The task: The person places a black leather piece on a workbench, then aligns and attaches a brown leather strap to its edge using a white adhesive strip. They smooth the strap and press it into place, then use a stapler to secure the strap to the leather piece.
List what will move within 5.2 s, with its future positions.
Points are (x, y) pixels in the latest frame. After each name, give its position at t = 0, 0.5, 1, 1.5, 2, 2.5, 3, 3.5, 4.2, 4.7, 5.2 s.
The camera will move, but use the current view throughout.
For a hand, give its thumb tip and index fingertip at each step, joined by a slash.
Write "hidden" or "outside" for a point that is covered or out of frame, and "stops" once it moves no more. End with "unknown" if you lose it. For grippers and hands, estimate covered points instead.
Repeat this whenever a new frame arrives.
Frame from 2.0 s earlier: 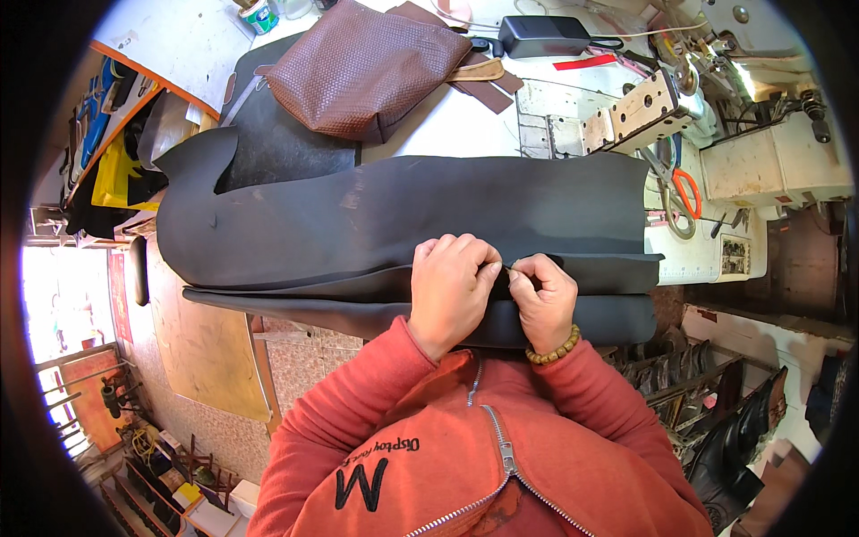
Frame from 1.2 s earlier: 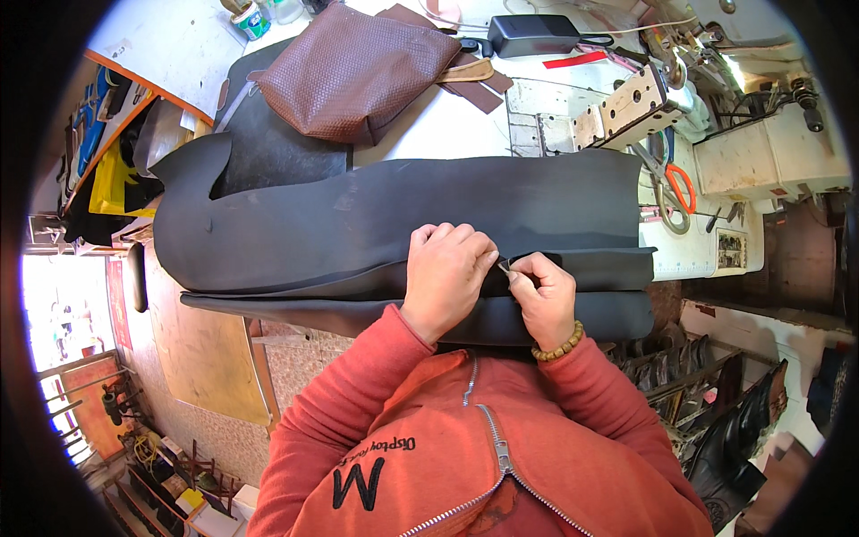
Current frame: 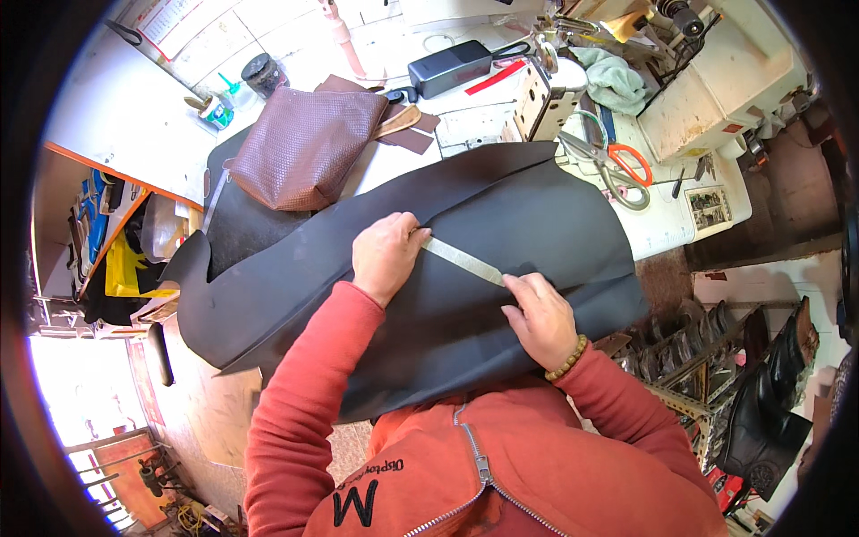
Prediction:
black leather sheet: (419, 289) (415, 278) (416, 280) (416, 276) (418, 280) (415, 278) (413, 275) (413, 277) (393, 282) (448, 285) (419, 280)
beige adhesive tape strip: (463, 260) (444, 252) (451, 256) (446, 254) (450, 257) (444, 255) (444, 253) (440, 251) (470, 262) (446, 250) (420, 239)
left hand: (426, 231)/(411, 233) (494, 292)/(493, 289) (502, 294)/(497, 295) (488, 286)/(486, 284) (497, 294)/(493, 295) (491, 288)/(489, 286) (493, 282)/(488, 281) (491, 278)/(485, 278) (464, 256)/(459, 258) (429, 240)/(427, 245) (395, 229)/(390, 233)
right hand: (512, 310)/(511, 280) (519, 288)/(521, 268) (520, 287)/(520, 268) (515, 287)/(520, 269) (519, 281)/(520, 268) (522, 279)/(522, 268) (512, 284)/(519, 268) (511, 286)/(519, 267) (509, 263)/(494, 231) (489, 245)/(488, 228) (471, 252)/(462, 209)

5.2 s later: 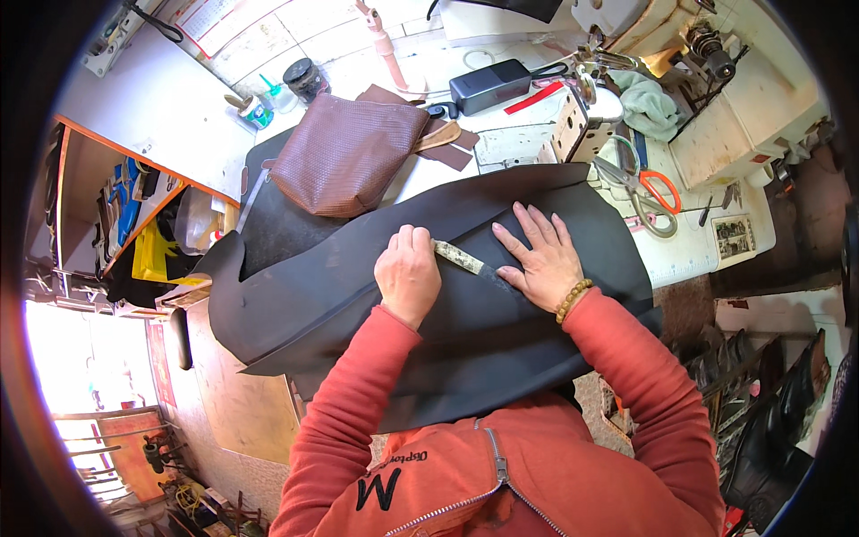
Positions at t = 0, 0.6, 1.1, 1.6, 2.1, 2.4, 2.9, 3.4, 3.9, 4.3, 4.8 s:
black leather sheet: (450, 293) (428, 296) (429, 332) (420, 295) (370, 302) (370, 302) (370, 302) (370, 302) (382, 325) (360, 329) (367, 327)
beige adhesive tape strip: (454, 254) (439, 245) (439, 239) (338, 202) (456, 304) (473, 303) (461, 294) (472, 324) (287, 381) hidden hidden
brown woven leather bag: (345, 152) (345, 152) (345, 152) (325, 136) stops
left hand: (431, 242)/(425, 245) (378, 218)/(375, 221) (462, 270)/(468, 260) (325, 199)/(319, 200) (439, 285)/(444, 290) (462, 303)/(465, 304) (449, 299)/(461, 288) (460, 338)/(462, 319) (269, 383)/(281, 384) (333, 437)/(304, 436) (325, 379)/(291, 356)
right hand: (502, 269)/(496, 227) (500, 275)/(497, 227) (501, 275)/(498, 228) (501, 276)/(499, 229) (471, 317)/(468, 281) (488, 290)/(488, 287) (465, 311)/(454, 298) (468, 325)/(474, 318) (472, 310)/(454, 292) (463, 272)/(468, 271) (473, 305)/(476, 304)

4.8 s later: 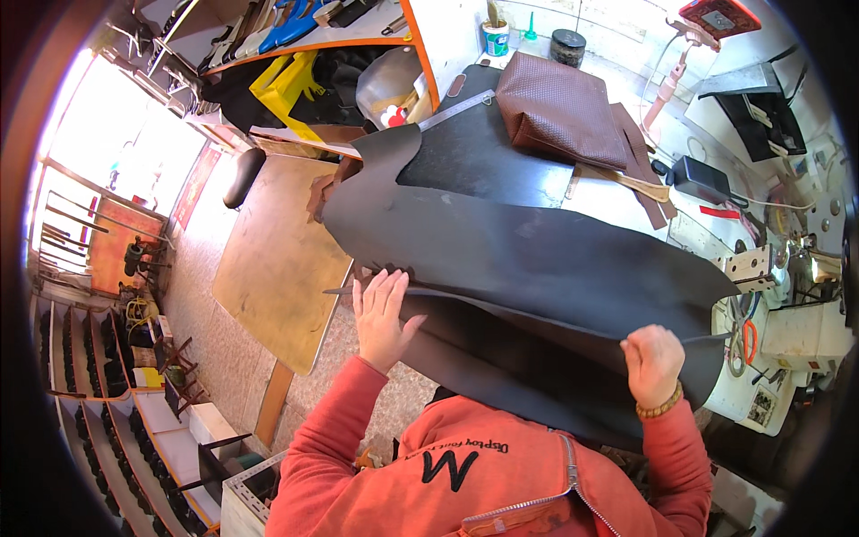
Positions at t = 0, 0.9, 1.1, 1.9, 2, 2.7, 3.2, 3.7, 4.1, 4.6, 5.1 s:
black leather sheet: (523, 302) (560, 282) (539, 275) (535, 319) (532, 324) (542, 389) (546, 330) (525, 346) (529, 336) (574, 360) (561, 365)
brown leather strap: hidden hidden hidden hidden hidden (636, 339) (625, 334) (616, 329) (616, 317) (703, 280) (703, 330)
brown leather strap: hidden hidden hidden hidden hidden hidden hidden hidden (598, 304) (632, 260) (653, 254)
left hand: (415, 315)/(405, 275) (417, 155)/(406, 147) (451, 160)/(439, 150) (432, 246)/(435, 212) (429, 265)/(426, 235) (374, 361)/(369, 345) (468, 226)/(461, 211) (466, 252)/(460, 237) (472, 239)/(468, 224) (575, 330)/(599, 314) (614, 342)/(602, 323)
right hand: (624, 341)/(634, 343) (699, 259)/(722, 245) (654, 236)/(671, 218) (608, 282)/(631, 277) (601, 314)/(625, 298) (602, 461)/(612, 443) (654, 324)/(652, 330) (646, 353)/(658, 350) (658, 336)/(665, 335) (713, 294)/(721, 291) (732, 331)/(738, 334)

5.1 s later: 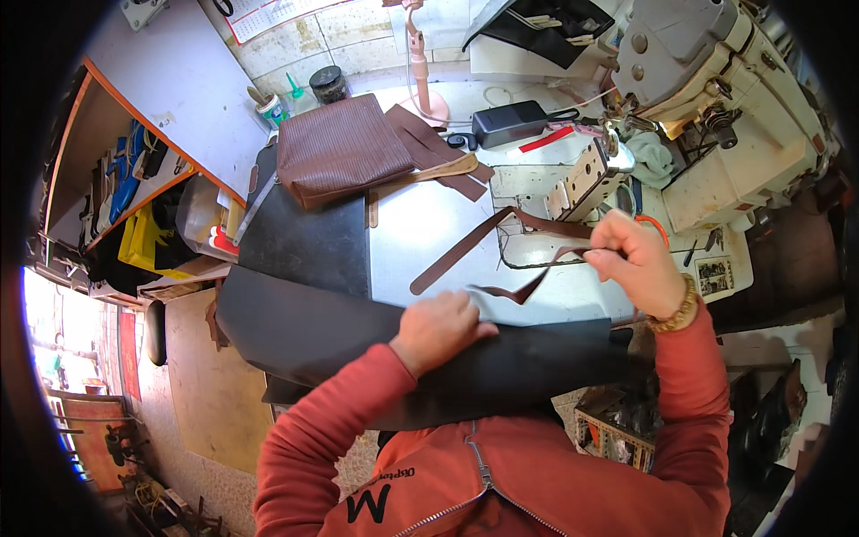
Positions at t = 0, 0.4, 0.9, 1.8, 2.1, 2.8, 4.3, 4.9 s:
black leather sheet: (443, 376) (432, 316) (427, 302) (421, 334) (415, 340) (447, 348) (488, 363) (479, 364)
brown leather strap: (537, 282) (541, 291) (522, 315) (547, 321) (554, 323) (514, 296) (541, 309) (536, 308)
left hand: (488, 327)/(463, 318) (456, 246)/(439, 240) (537, 288)/(530, 250) (518, 352)/(533, 325) (520, 361)/(536, 332) (481, 318)/(513, 297) (535, 315)/(527, 303) (527, 313)/(527, 306)
right hand: (589, 256)/(599, 254) (549, 214)/(555, 209) (542, 267)/(550, 250) (516, 279)/(521, 277) (510, 270)/(511, 266) (550, 372)/(553, 331) (626, 312)/(630, 288) (579, 352)/(565, 347)

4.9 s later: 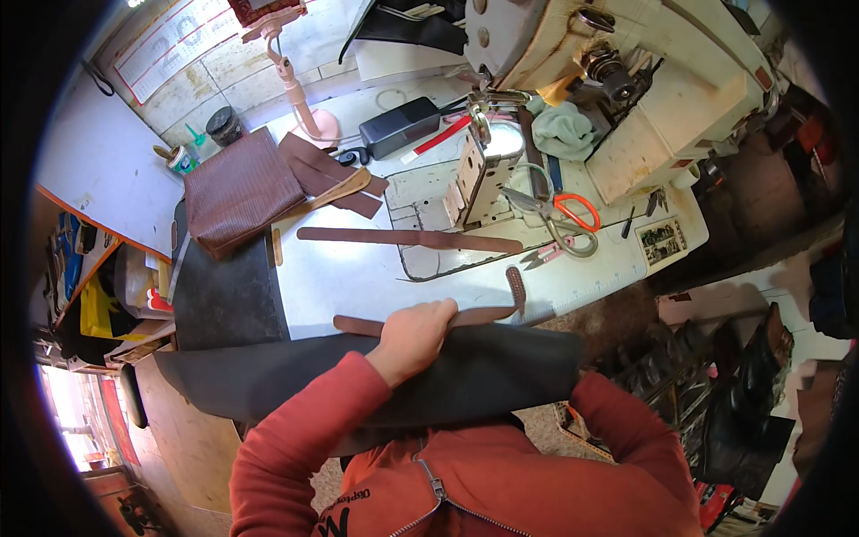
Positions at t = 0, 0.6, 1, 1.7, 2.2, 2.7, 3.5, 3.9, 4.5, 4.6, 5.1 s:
black leather sheet: (409, 383) (406, 370) (401, 377) (398, 377) (381, 367) (383, 369) (376, 365) (371, 360) (371, 359) (357, 364) (376, 362)
brown leather strap: (454, 318) (432, 300) (424, 306) (436, 313) (421, 322) (427, 330) (434, 329) (424, 326) (420, 328) (410, 324) (427, 303)
left hand: (447, 323)/(445, 317) (443, 303)/(466, 280) (441, 323)/(472, 300) (441, 324)/(454, 290) (329, 270)/(295, 224) (504, 355)/(517, 312) (501, 305)/(500, 296) (489, 293)/(488, 291) (486, 292)/(484, 287) (475, 283)/(473, 278) (521, 291)/(515, 291)
right hand: (515, 352)/(501, 349) (499, 312)/(499, 299) (509, 304)/(506, 259) (513, 306)/(513, 298) (514, 303)/(514, 297) (526, 316)/(522, 304) (538, 291)/(544, 276) (534, 288)/(542, 274) (534, 286)/(540, 270) (534, 285)/(540, 268) (538, 294)/(541, 289)

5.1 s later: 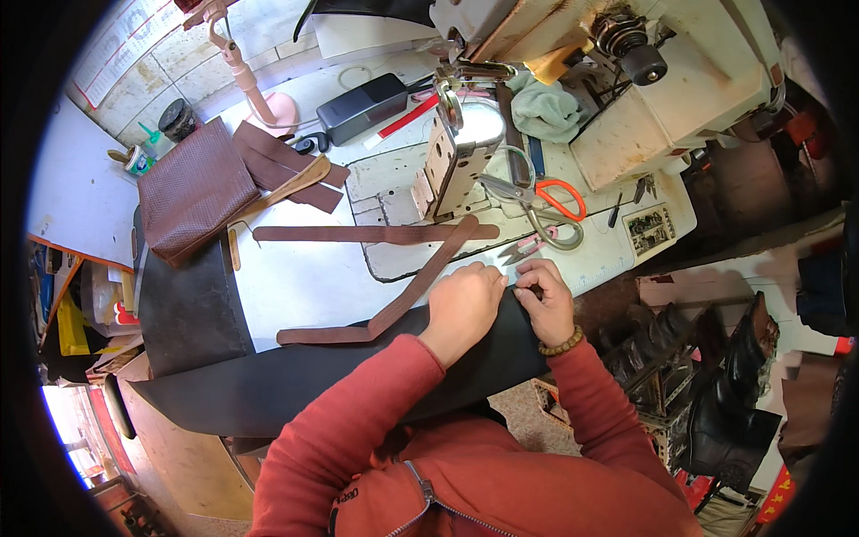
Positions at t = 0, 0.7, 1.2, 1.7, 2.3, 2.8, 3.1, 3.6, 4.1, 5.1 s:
black leather sheet: (346, 369) (348, 371) (348, 372) (346, 373) (415, 364) (350, 369) stops
brown leather strap: (396, 306) (396, 306) (396, 306) (396, 306) (376, 313) (419, 314) (419, 319) (419, 320) stops
left hand: (500, 288)/(493, 287) (509, 289)/(500, 287) (504, 291)/(495, 290) (493, 289)/(486, 285) (440, 265)/(433, 248) (492, 286)/(487, 280) (491, 286)/(486, 281) (489, 282)/(483, 279) (491, 290)/(488, 282) (497, 294)/(494, 288)
right hand: (518, 289)/(521, 285) (517, 286)/(515, 283) (514, 284)/(514, 283) (511, 281)/(516, 275) (508, 305)/(506, 281) (510, 306)/(509, 289) (509, 305)/(512, 290) (509, 285)/(513, 277) (514, 287)/(521, 278) (508, 295)/(509, 283)

